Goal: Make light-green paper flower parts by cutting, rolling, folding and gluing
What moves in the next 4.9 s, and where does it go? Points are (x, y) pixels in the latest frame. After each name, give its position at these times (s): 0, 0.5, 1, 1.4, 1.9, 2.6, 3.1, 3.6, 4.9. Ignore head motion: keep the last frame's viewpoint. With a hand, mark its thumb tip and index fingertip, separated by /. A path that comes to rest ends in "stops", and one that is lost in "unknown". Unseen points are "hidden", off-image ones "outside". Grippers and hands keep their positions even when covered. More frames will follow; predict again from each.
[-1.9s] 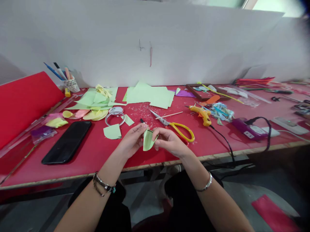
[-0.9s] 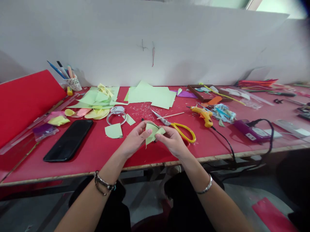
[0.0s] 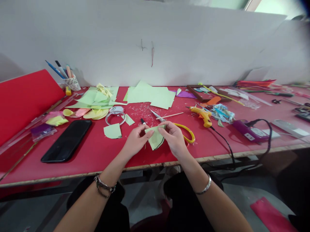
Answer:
light-green paper petal piece: (155, 137) (152, 133) (150, 136) (154, 138) (158, 142) (151, 128) (152, 130) stops
right hand: (159, 128)/(160, 125) (160, 134)/(154, 131) (158, 136)/(153, 140) (159, 136)/(155, 142) (156, 135)/(152, 134) (159, 129)/(159, 133) (158, 127)/(159, 132) (159, 126)/(160, 132) (153, 130)/(153, 136)

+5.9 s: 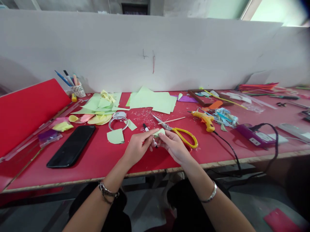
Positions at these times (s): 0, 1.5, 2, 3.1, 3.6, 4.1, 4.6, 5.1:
left hand: (154, 137)/(159, 130) (152, 135)/(156, 132) (150, 135)/(152, 134) (154, 133)/(154, 142) (154, 131)/(155, 141) (155, 133)/(155, 146) (156, 134)/(154, 147) (153, 132)/(150, 146)
right hand: (160, 133)/(157, 137) (161, 132)/(160, 137) (157, 135)/(157, 141) (156, 138)/(156, 144) (157, 137)/(156, 143) (160, 134)/(162, 140) (162, 133)/(164, 142) (160, 135)/(158, 139)

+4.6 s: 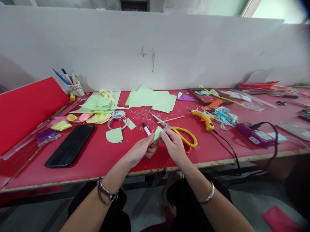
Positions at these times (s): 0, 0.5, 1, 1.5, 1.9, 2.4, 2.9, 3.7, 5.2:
light-green paper petal piece: (157, 134) (155, 133) (159, 132) (160, 132) (160, 131) (158, 132) (158, 133) (158, 133) (155, 145)
left hand: (156, 133)/(153, 146) (152, 131)/(149, 145) (156, 134)/(153, 146) (156, 136)/(155, 145) (155, 136)/(153, 145) (152, 137)/(146, 147) (154, 140)/(149, 150) (153, 138)/(150, 144) (154, 141)/(151, 143)
right hand: (161, 132)/(163, 141) (159, 134)/(157, 138) (162, 132)/(161, 137) (162, 132)/(161, 136) (165, 129)/(163, 137) (161, 131)/(162, 138) (161, 131)/(163, 139) (160, 132)/(161, 135) (158, 135)/(158, 139)

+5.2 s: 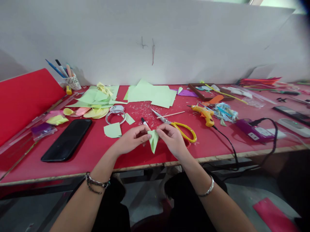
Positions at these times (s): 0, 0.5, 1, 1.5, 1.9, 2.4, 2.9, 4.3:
light-green paper petal piece: (154, 140) (154, 140) (156, 139) (153, 132) (151, 130) (151, 131) (151, 131) (146, 129)
left hand: (153, 136)/(150, 138) (154, 132)/(151, 137) (156, 131)/(154, 137) (150, 125)/(149, 130) (147, 123)/(144, 129) (149, 123)/(146, 131) (149, 124)/(147, 129) (143, 122)/(140, 128)
right hand: (156, 130)/(157, 134) (157, 130)/(158, 134) (158, 130)/(158, 134) (155, 129)/(151, 130) (155, 131)/(145, 140) (153, 136)/(150, 143) (152, 138)/(152, 143) (148, 140)/(151, 144)

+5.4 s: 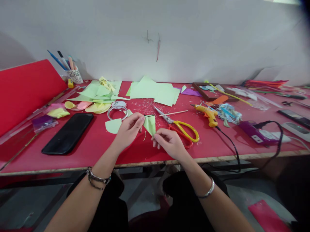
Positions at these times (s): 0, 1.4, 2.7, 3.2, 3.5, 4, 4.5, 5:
light-green paper petal piece: (151, 125) (150, 143) (150, 143) (150, 143) (152, 145) (152, 144) stops
yellow hot glue gun: (209, 113) (209, 113) (209, 113) (209, 113) (206, 113) (201, 113) (180, 134) (177, 136)
left hand: (145, 117)/(142, 128) (152, 139)/(147, 146) (151, 136)/(149, 141) (149, 135)/(149, 142) (151, 137)/(150, 145) (151, 134)/(151, 142) stops
right hand: (153, 135)/(153, 142) (157, 135)/(150, 135) (170, 132)/(170, 121) (211, 120)/(211, 124) unknown

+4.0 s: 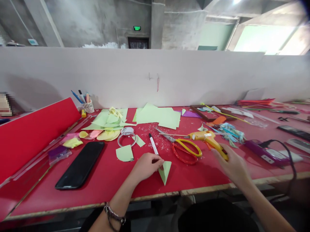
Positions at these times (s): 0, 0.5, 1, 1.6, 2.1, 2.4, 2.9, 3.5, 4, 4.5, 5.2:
yellow hot glue gun: (207, 139) (193, 160) (191, 163) (189, 165) (188, 166) (188, 165) (189, 163) (190, 162) (191, 161) (192, 159) (192, 157)
right hand: (213, 149)/(214, 147) (197, 175)/(202, 162) (196, 179)/(200, 165) (195, 181)/(199, 167) (196, 181)/(199, 168) (197, 179)/(200, 167) (199, 177)/(201, 165) (201, 176)/(202, 164) (202, 175)/(202, 164) (202, 172)/(203, 163) (202, 170)/(204, 161)

